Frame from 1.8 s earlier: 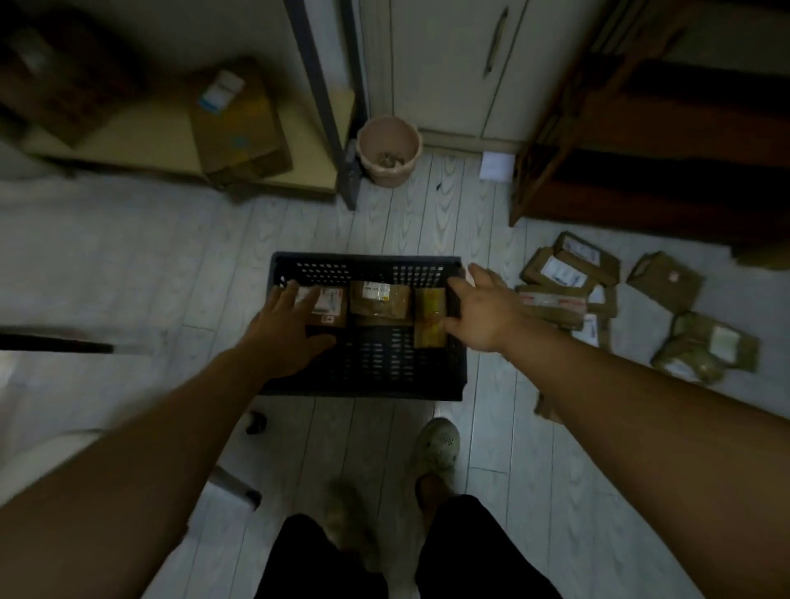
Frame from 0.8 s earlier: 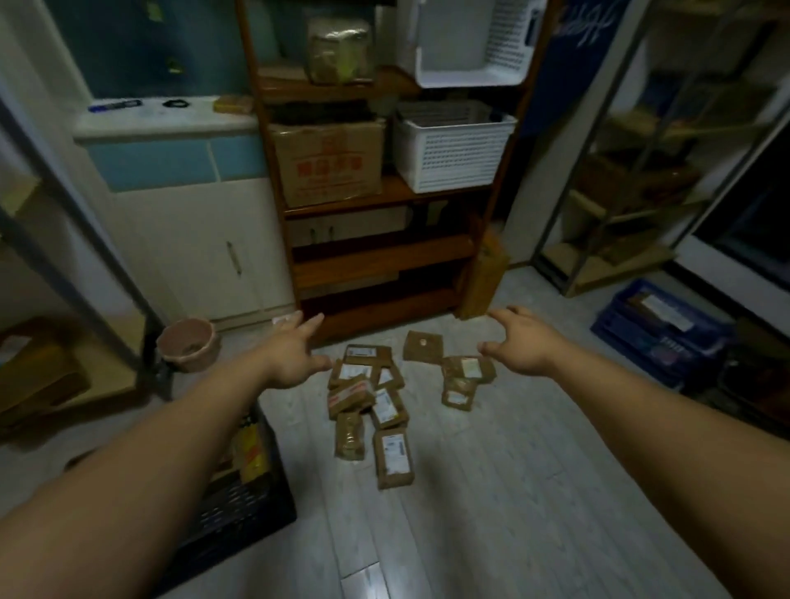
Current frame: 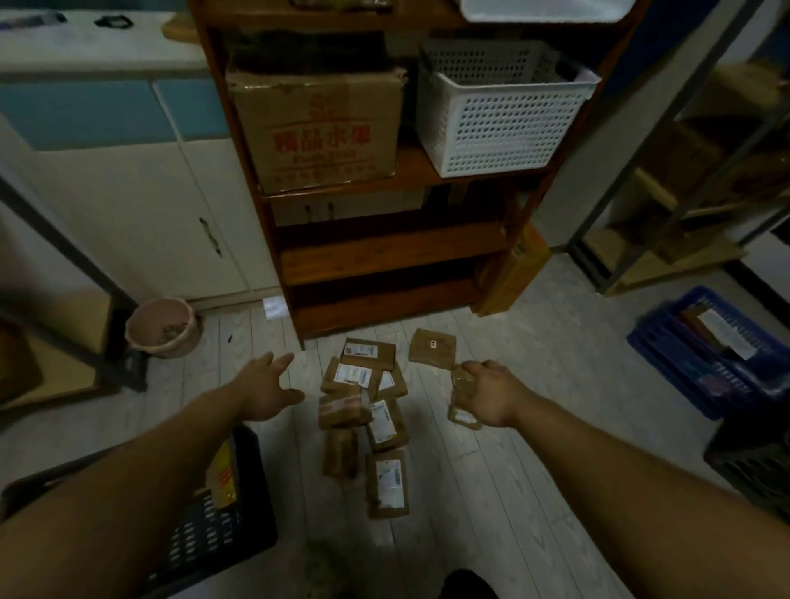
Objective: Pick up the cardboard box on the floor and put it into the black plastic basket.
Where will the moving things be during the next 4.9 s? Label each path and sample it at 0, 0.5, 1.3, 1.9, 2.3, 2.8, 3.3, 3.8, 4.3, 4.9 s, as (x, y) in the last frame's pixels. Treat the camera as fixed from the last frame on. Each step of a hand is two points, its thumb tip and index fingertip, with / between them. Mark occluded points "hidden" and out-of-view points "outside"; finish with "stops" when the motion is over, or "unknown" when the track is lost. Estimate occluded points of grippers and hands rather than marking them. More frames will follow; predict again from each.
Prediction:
cardboard box with red and white tape: (344, 409) (344, 409) (342, 406) (304, 357) (249, 382) outside outside outside (18, 593) (70, 580)
left hand: (307, 389)/(290, 345) (317, 383)/(294, 368) (335, 402)/(322, 413) (277, 360)/(265, 349) (203, 396)/(191, 373) outside outside outside (1, 598)/(9, 583) (59, 592)/(63, 558)
right hand: (448, 396)/(459, 369) (378, 374)/(381, 360) (348, 403)/(364, 384) (329, 352)/(334, 331) (301, 364)/(309, 331) (83, 519)/(116, 489) outside outside (12, 589)/(41, 548) (53, 598)/(94, 542)

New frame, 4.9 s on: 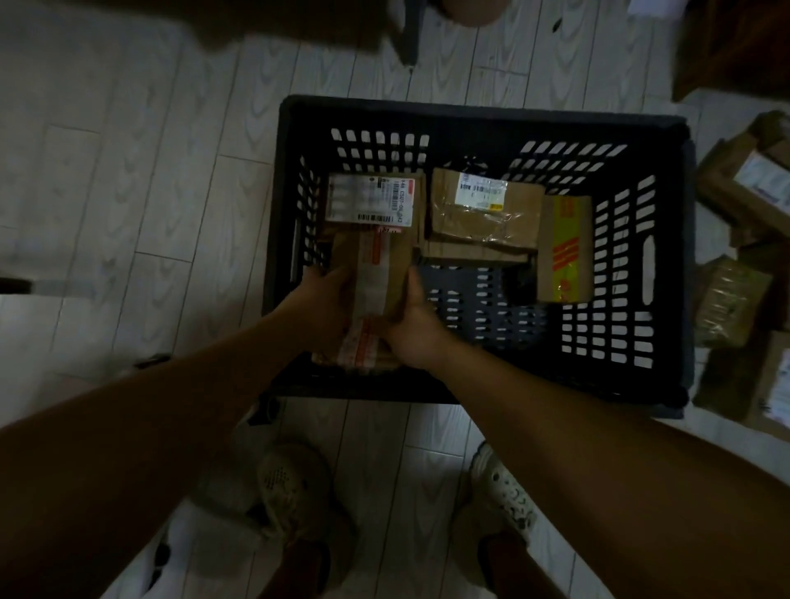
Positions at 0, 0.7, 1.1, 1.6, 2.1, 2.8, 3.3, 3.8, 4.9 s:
cardboard box with red and white tape: (368, 299) (362, 306) (362, 309) (375, 302) (391, 294) (382, 314) (385, 290) (385, 298) (364, 280)
left hand: (363, 310)/(357, 260) (353, 326)/(357, 257) (359, 331)/(359, 255) (369, 314)/(361, 230) (376, 286)/(345, 202) (352, 306)/(324, 252) (359, 312)/(349, 273) (378, 318)/(350, 262) unknown
right hand: (356, 316)/(399, 258) (358, 334)/(402, 265) (354, 314)/(403, 276) (362, 318)/(403, 273) (391, 299)/(417, 247) (413, 298)/(438, 278) (401, 308)/(425, 282) (406, 317)/(417, 301) unknown

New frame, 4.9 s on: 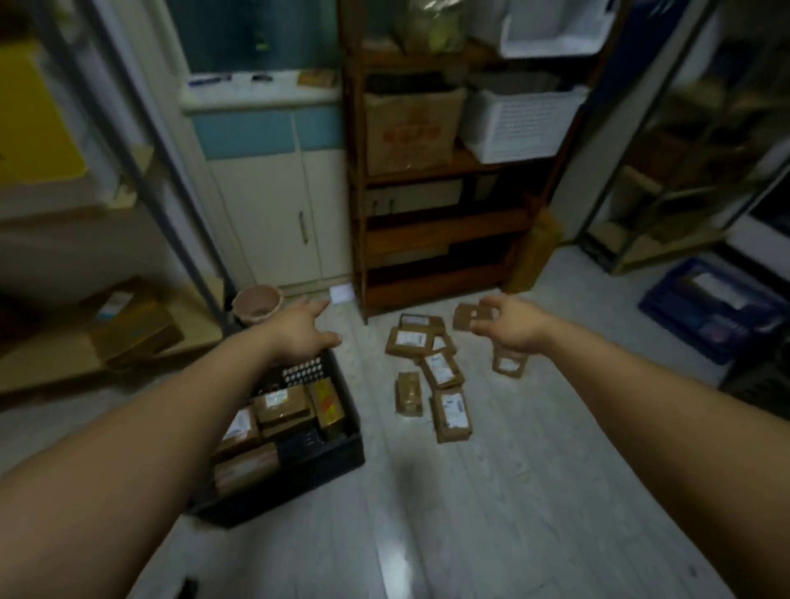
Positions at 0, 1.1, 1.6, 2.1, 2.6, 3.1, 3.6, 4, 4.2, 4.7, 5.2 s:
small box wrapped in shiny tape: (509, 362) (509, 362) (509, 362) (509, 362) (509, 362) (510, 363) (506, 292) (511, 227) (505, 210) (439, 210) (330, 278)
left hand: (343, 331)/(323, 293) (565, 234)/(546, 220) (564, 258)/(558, 258) (542, 302)/(521, 302) (512, 340)/(497, 339) (511, 341)/(508, 346) (507, 278)/(503, 277) (512, 217)/(499, 208) (509, 204)/(490, 196) (432, 208)/(419, 193) (313, 276)/(289, 262)
right hand: (468, 318)/(483, 294) (653, 240)/(658, 230) (632, 258)/(627, 255) (587, 299)/(586, 298) (533, 339)/(533, 341) (518, 342)/(519, 349) (521, 269)/(523, 266) (533, 210)/(531, 198) (535, 196)/(523, 177) (471, 194)/(458, 176) (362, 313)/(352, 226)

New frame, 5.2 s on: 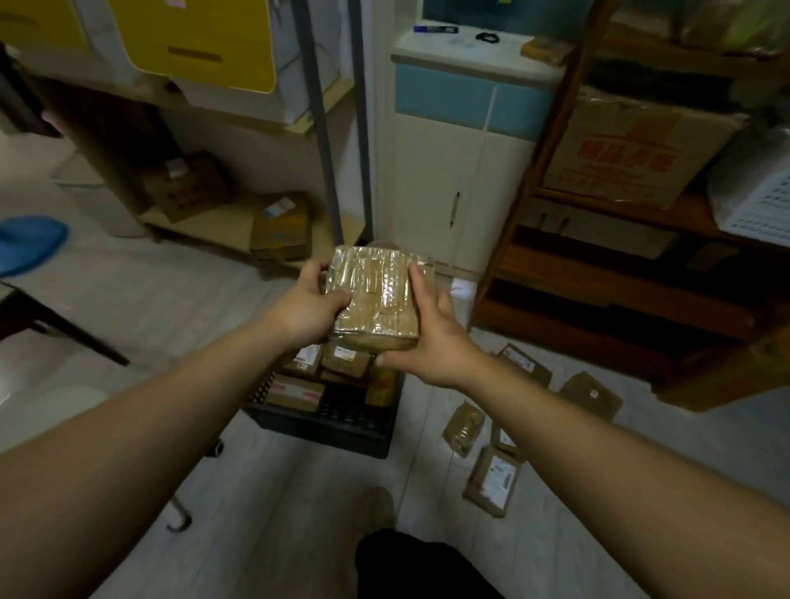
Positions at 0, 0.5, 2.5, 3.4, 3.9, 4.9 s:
small box wrapped in shiny tape: (377, 296) (318, 273) (335, 400) stops
left hand: (349, 288)/(339, 259) (302, 269)/(295, 253) (301, 399)/(306, 382) (304, 319)/(305, 278) (485, 352)/(490, 280) (684, 416)/(657, 372)
right hand: (374, 359)/(419, 255) (301, 299)/(330, 243) (334, 406)/(349, 387) (393, 348)/(431, 331) (645, 461)/(713, 425) outside

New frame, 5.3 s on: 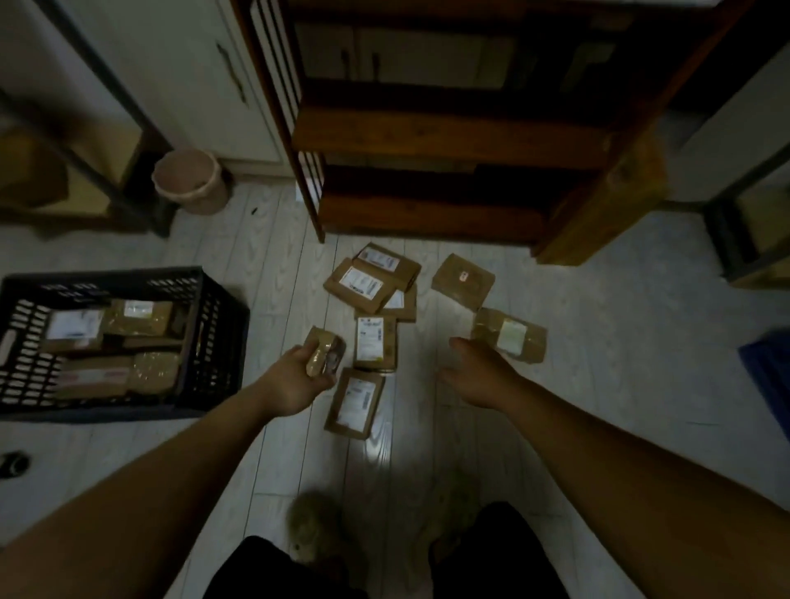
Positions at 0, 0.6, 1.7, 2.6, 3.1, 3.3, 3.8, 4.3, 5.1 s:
cardboard box with large white shipping label: (355, 404) (354, 405) (245, 333) hidden outside outside outside (53, 359) (149, 380)
left hand: (334, 377)/(324, 351) (347, 397)/(345, 388) (186, 331)/(203, 319) unknown
right hand: (431, 367)/(445, 349) (372, 401)/(374, 397) (280, 297)/(286, 288) unknown

